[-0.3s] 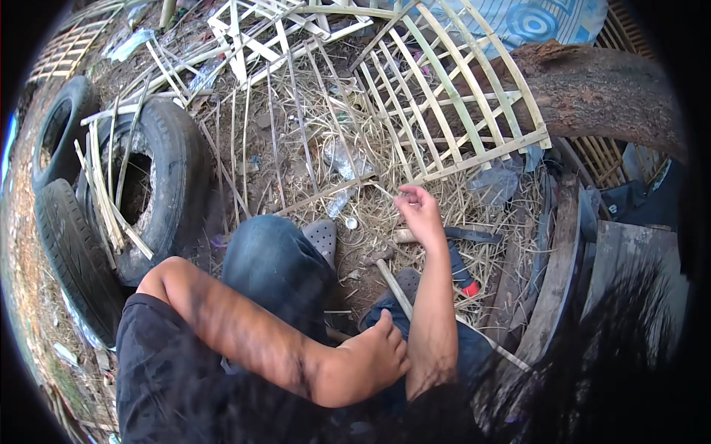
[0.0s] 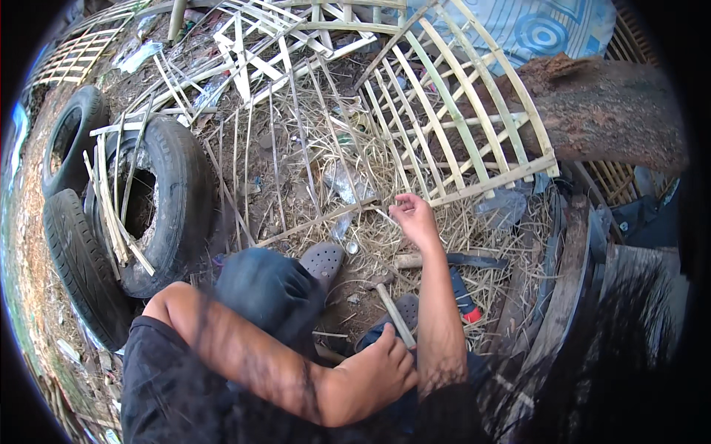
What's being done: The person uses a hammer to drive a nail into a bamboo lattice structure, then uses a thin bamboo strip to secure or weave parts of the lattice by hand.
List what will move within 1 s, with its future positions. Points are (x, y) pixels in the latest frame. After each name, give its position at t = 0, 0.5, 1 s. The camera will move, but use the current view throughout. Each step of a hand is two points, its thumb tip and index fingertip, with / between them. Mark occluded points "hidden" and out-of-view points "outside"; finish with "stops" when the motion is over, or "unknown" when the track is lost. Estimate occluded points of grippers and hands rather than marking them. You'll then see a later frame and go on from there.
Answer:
left hand: (398, 383)/(405, 364) (391, 300)/(400, 275) (384, 280)/(390, 255)
right hand: (390, 209)/(396, 201) (365, 166)/(375, 152) (361, 160)/(366, 164)

